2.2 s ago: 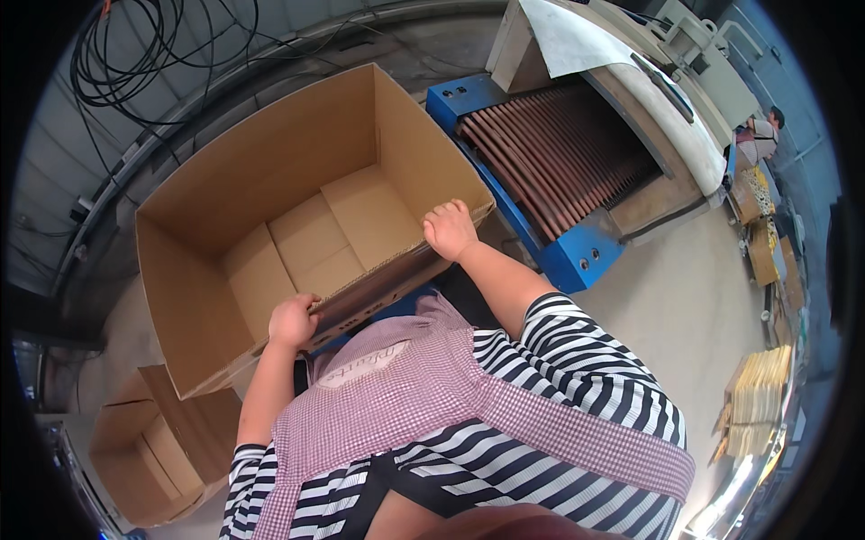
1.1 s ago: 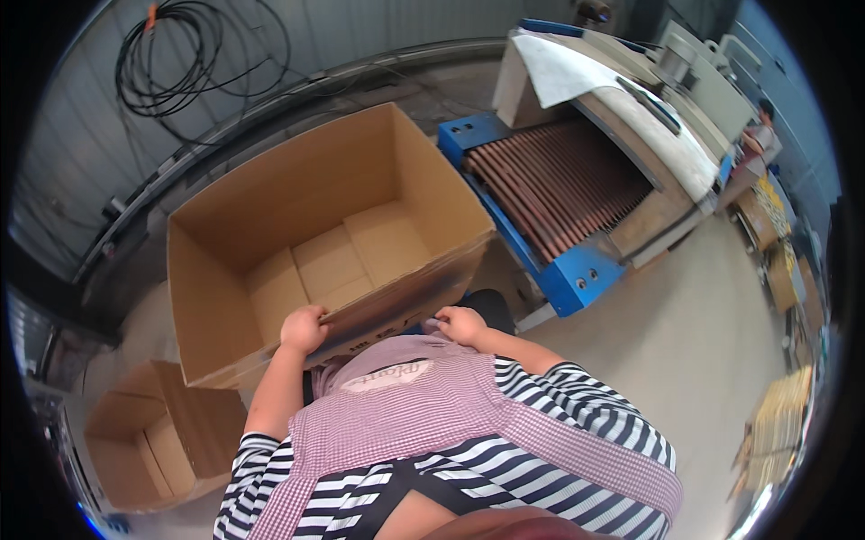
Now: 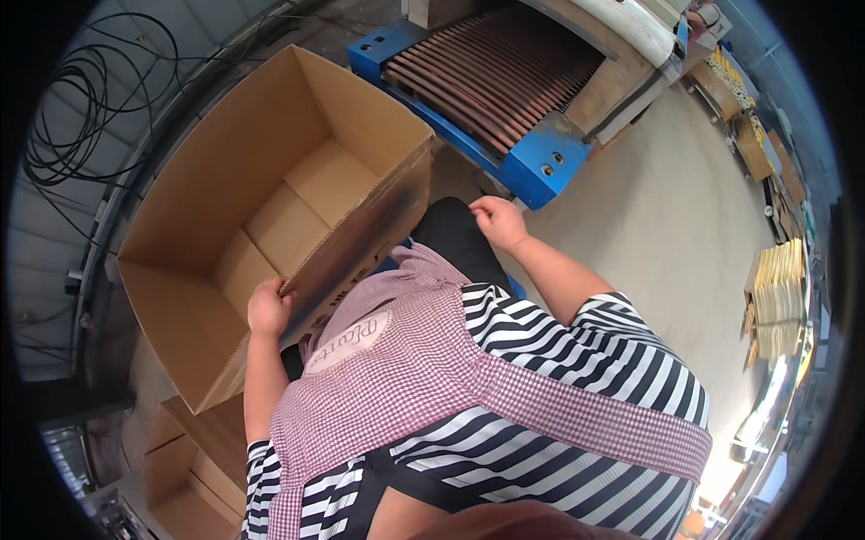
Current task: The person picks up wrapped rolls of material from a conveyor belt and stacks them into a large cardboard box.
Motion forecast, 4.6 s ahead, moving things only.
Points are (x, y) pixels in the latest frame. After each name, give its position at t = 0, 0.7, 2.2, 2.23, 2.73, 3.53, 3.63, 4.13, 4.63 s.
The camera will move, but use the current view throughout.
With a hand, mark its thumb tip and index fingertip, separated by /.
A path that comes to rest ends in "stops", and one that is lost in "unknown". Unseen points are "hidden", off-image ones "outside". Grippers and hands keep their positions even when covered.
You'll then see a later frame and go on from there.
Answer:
right hand: (478, 210)/(475, 208) (425, 240)/(424, 237) stops

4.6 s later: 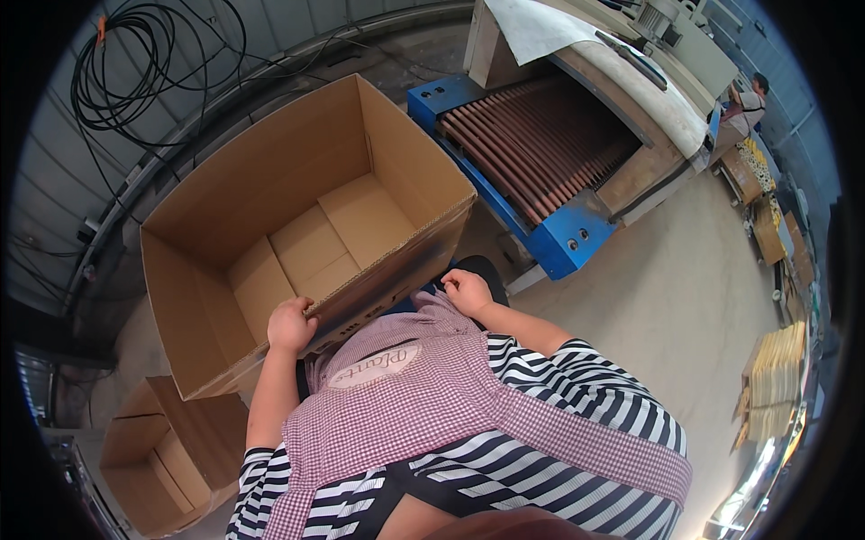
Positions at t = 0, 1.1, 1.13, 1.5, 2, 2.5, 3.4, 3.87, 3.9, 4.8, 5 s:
yellow wrapped roll: hidden (602, 136) (602, 136) (602, 136) (583, 140) (531, 162) (315, 260) (332, 230) (337, 226) (390, 211) (390, 211)
right hand: (447, 284)/(446, 279) (449, 285)/(446, 283) (448, 285)/(447, 283) (456, 258)/(453, 255) (553, 149)/(596, 154) (604, 235)/(559, 218) (469, 239)/(444, 249) (447, 282)/(417, 274) (443, 286)/(411, 276) (404, 205)/(415, 184) (392, 219)/(396, 204)

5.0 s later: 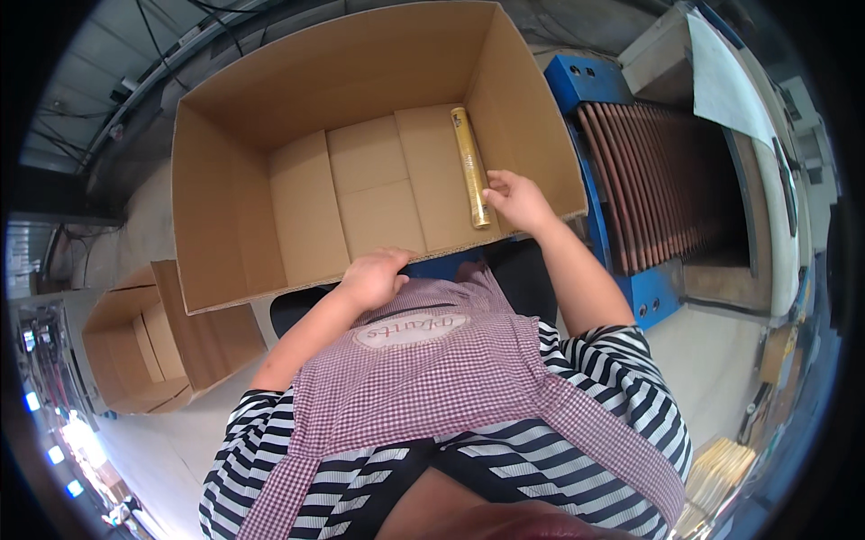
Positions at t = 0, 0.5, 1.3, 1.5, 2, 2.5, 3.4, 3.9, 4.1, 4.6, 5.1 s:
yellow wrapped roll: (470, 166) (470, 166) (470, 166) (470, 166) (470, 166) (476, 162) (476, 145) stops
yellow wrapped roll: hidden hidden hidden hidden hidden hidden (713, 210) (713, 210) (713, 210) (706, 215) (691, 239)
left hand: (405, 279)/(412, 256) (407, 275)/(412, 252) (408, 282)/(413, 258) (407, 284)/(410, 258) (394, 288)/(419, 266) (398, 309)/(413, 293) (400, 289)/(413, 275) (408, 266)/(412, 251) (405, 267)/(408, 248) stops
right hand: (487, 193)/(495, 175) (500, 244)/(509, 221) (500, 250)/(510, 225) (497, 250)/(509, 225) (483, 168)/(482, 162) (492, 205)/(485, 208) (439, 168)/(440, 175) (509, 146)/(505, 133) (644, 195)/(652, 189) (673, 200)/(703, 212) (692, 285)/(698, 264)

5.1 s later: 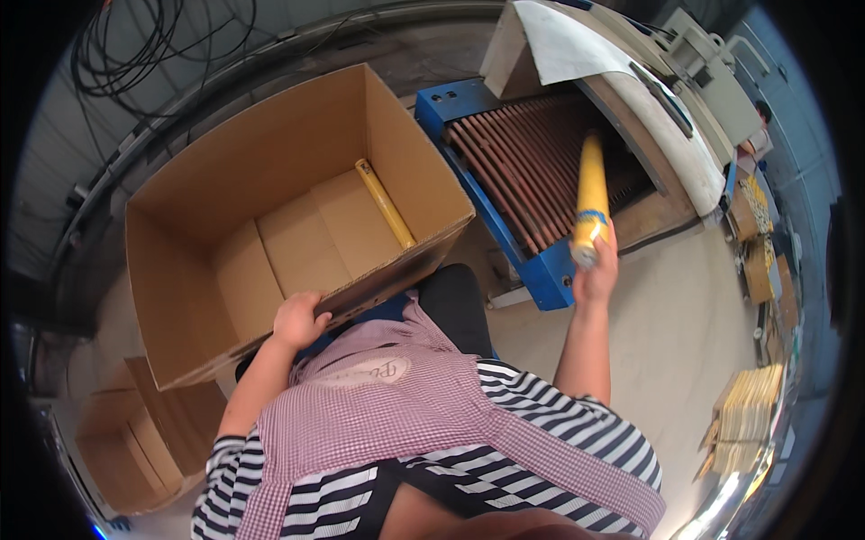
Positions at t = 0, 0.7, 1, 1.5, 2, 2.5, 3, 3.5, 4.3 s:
yellow wrapped roll: (591, 198) (507, 279) (413, 254) (362, 312) (329, 343) (335, 346) (336, 342) (264, 288) (306, 214)
yellow wrapped roll: hidden (631, 250) (631, 250) (631, 250) (631, 250) (631, 250) (631, 250) (472, 210) (317, 190)
left hand: (329, 315)/(326, 297) (461, 273)/(464, 279) (383, 300)/(393, 279) (300, 408)/(311, 353) (274, 442)/(276, 393) (277, 446)/(274, 404) (284, 441)/(276, 398) (276, 421)/(253, 377) (314, 219)/(309, 216)
right hand: (601, 235)/(604, 216) (472, 357)/(519, 305) (490, 285)/(475, 273) (509, 189)/(504, 186) (461, 203)/(441, 207) (436, 247)/(428, 238) (445, 243)/(425, 252) (485, 179)/(486, 188) (331, 193)/(339, 189)

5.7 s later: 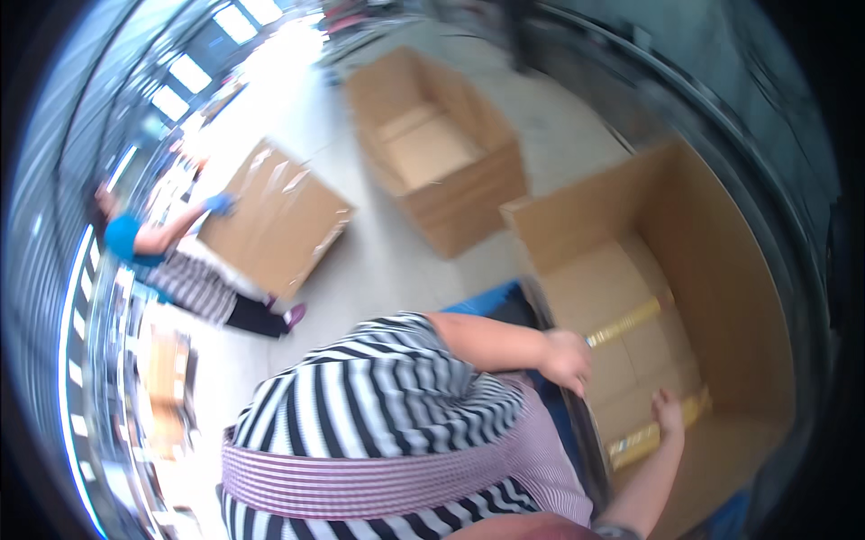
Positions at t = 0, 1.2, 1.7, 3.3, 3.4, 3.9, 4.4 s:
yellow wrapped roll: hidden hidden hidden outside outside (656, 421) (642, 348)
left hand: (576, 393)/(578, 379) (594, 382)/(591, 369) (616, 366)/(612, 351) (587, 352)/(589, 339) (586, 354)/(588, 341) (587, 361)/(589, 346) (584, 362)/(589, 346)
right hand: (652, 394)/(657, 385) (633, 494)/(657, 492) (654, 511)/(667, 510) outside outside (675, 439)/(657, 421) (670, 413)/(678, 423)

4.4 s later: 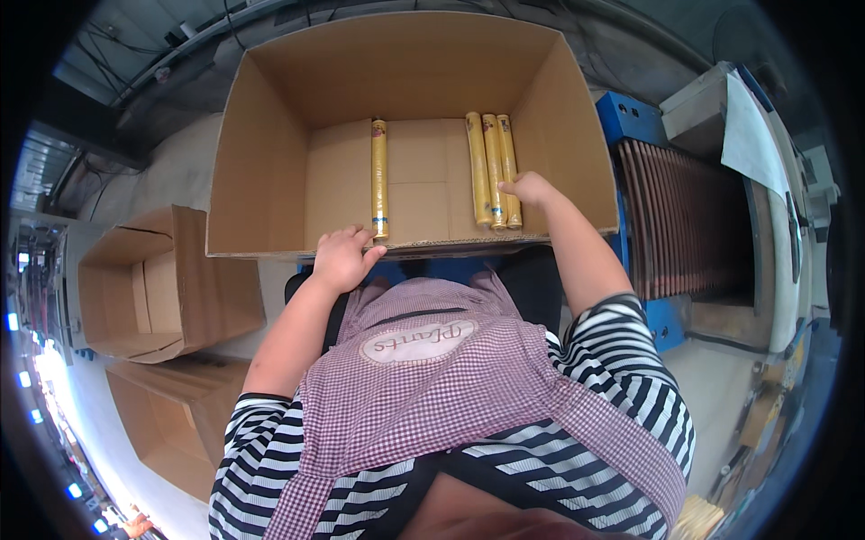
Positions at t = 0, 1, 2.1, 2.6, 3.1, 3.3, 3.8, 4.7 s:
yellow wrapped roll: hidden hidden hidden (752, 307) (752, 307) (752, 307) (740, 296) (728, 340)
left hand: (382, 249)/(372, 234) (382, 241)/(371, 230) (376, 242)/(367, 231) (376, 241)/(368, 231) (374, 239)/(366, 228) (373, 238)/(366, 227) (372, 239)/(366, 228) (514, 291)/(516, 212)
right hand: (501, 184)/(518, 181) (524, 251)/(543, 222) (523, 254)/(542, 223) (523, 255)/(541, 223) (521, 253)/(541, 222) (521, 253)/(541, 222) (660, 235)/(665, 223) (599, 242)/(605, 230)

